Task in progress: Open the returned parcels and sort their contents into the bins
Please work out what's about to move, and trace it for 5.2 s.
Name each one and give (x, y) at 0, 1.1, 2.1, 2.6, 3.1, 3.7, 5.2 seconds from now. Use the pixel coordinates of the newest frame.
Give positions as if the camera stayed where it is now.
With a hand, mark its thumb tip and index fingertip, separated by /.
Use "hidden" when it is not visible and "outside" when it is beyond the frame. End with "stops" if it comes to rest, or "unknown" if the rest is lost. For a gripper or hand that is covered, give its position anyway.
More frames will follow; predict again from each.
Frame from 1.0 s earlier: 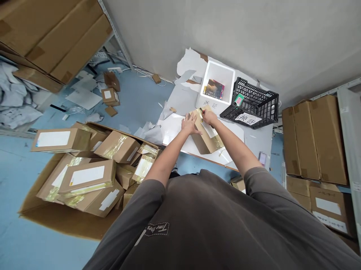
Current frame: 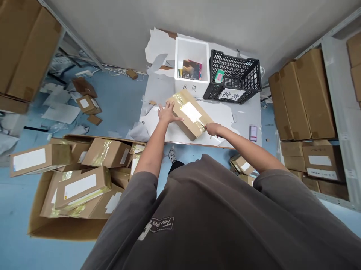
long taped cardboard box: (189, 115) (186, 115) (185, 122) (184, 122) (183, 121) (183, 122) (184, 117)
red and black utility knife: hidden (211, 113) (222, 139) (220, 144) (215, 131) (216, 131) (202, 106)
left hand: (185, 123)/(174, 102) (191, 130)/(198, 120) (194, 141)/(197, 123) (192, 140)/(195, 123) (200, 126)/(199, 113) (200, 125)/(199, 118) (182, 135)/(189, 129)
right hand: (204, 134)/(205, 131) (203, 120)/(211, 115) (209, 130)/(213, 135) (207, 136)/(213, 140) (216, 129)/(213, 134) (211, 131)/(212, 129) (197, 104)/(199, 109)

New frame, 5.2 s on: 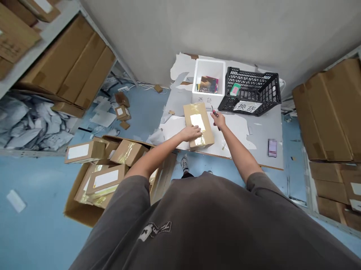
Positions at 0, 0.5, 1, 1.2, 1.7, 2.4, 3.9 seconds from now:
red and black utility knife: (215, 116) (227, 146) (228, 152) (231, 149) (227, 141) (225, 140) (236, 144)
left hand: (195, 141)/(202, 137) (205, 149)/(210, 132) (207, 145)/(210, 131) (209, 136)/(211, 126) (211, 132)/(211, 124) (211, 133)/(210, 126) (206, 130)/(207, 124)
right hand: (211, 114)/(213, 118) (221, 142)/(223, 145) (218, 146)/(223, 149) (225, 144)/(228, 147) (223, 140)/(223, 141) (222, 140)/(223, 139) (212, 139)/(221, 131)

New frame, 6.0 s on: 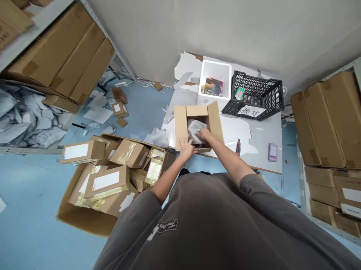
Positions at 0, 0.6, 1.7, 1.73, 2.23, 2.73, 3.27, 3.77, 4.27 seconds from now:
long taped cardboard box: (197, 129) (199, 130) (201, 130) (201, 129) (198, 127) (182, 129) (185, 128) stops
book with orange front and black back: hidden hidden hidden hidden (196, 128) (205, 116) (229, 129) (237, 138) (218, 138)
translucent white wrapping bag: (195, 132) (195, 131) (194, 129) (194, 129) (196, 125) (231, 122) (271, 144) (263, 147) (232, 137)
left hand: (197, 152)/(196, 151) (197, 153)/(196, 152) (196, 152)/(197, 151) (196, 152)/(197, 151) (193, 149)/(193, 150) (194, 141)/(193, 133) (224, 135)/(219, 125) (230, 141)/(225, 131) (213, 142)/(211, 136)

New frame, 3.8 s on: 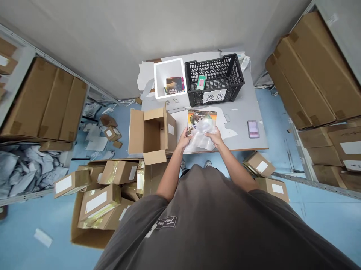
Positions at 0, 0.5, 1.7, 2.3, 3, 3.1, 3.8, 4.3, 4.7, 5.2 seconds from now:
book with orange front and black back: (201, 129) (197, 136) (194, 136) (193, 135) (192, 121) (193, 118) (195, 110) (195, 114) (197, 118) (198, 113)
left hand: (194, 134)/(190, 125) (190, 139)/(188, 134) (196, 142)/(194, 136) (201, 138)/(197, 128) (177, 135)/(174, 122) (176, 133)/(174, 121) (192, 128)/(185, 112) (176, 128)/(173, 111) (174, 130)/(176, 114) (186, 127)/(180, 111)

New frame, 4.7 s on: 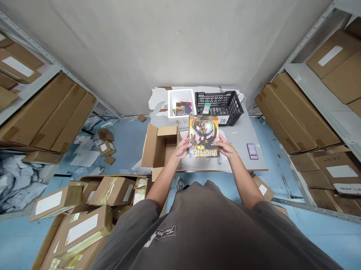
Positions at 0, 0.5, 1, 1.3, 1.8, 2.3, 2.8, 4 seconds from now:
book with orange front and black back: (204, 137) (205, 133) (195, 135) (195, 135) (195, 117) (185, 105) stops
translucent white wrapping bag: (208, 162) (208, 162) (208, 162) (208, 162) (208, 162) (208, 162) (208, 162) (214, 156)
left hand: (192, 145)/(191, 131) (203, 142)/(197, 128) (188, 143)/(187, 129) (184, 143)/(185, 130) (177, 119)/(176, 108) (173, 94)/(168, 92) (181, 107)/(178, 100) (207, 158)/(208, 158)
right hand: (213, 144)/(212, 135) (209, 142)/(212, 131) (203, 141)/(207, 131) (202, 141)/(204, 132) (195, 118)/(200, 112) (191, 95)/(194, 92) (203, 109)/(205, 108) (222, 157)/(223, 157)

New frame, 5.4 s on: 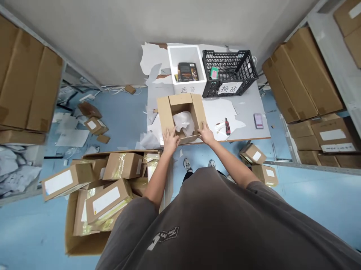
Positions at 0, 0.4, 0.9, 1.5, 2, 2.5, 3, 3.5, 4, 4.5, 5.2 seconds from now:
long taped cardboard box: (182, 119) (227, 111) (331, 153) outside (327, 221) hidden hidden hidden hidden hidden hidden
small taped parcel with white label: (108, 201) (108, 201) (108, 201) (108, 201) (108, 201) (108, 201) (108, 201) (114, 199) (106, 203) (129, 166) (202, 116)
left hand: (180, 142)/(181, 141) (221, 140)/(221, 138) (306, 163)/(306, 163) (328, 209)/(335, 211) (322, 187)/(333, 185) (229, 147)/(229, 136) (141, 203)/(127, 201) (121, 206)/(107, 206) (116, 209)/(93, 208) (129, 181)/(113, 168) (206, 128)/(199, 118)
right hand: (199, 137)/(197, 132) (240, 139)/(238, 135) (313, 176)/(315, 174) (331, 226)/(341, 229) (352, 210)/outside (264, 139)/(267, 125) (163, 180)/(150, 168) (133, 199)/(115, 187) (129, 199)/(102, 195) (151, 173)/(130, 156) (207, 123)/(207, 119)

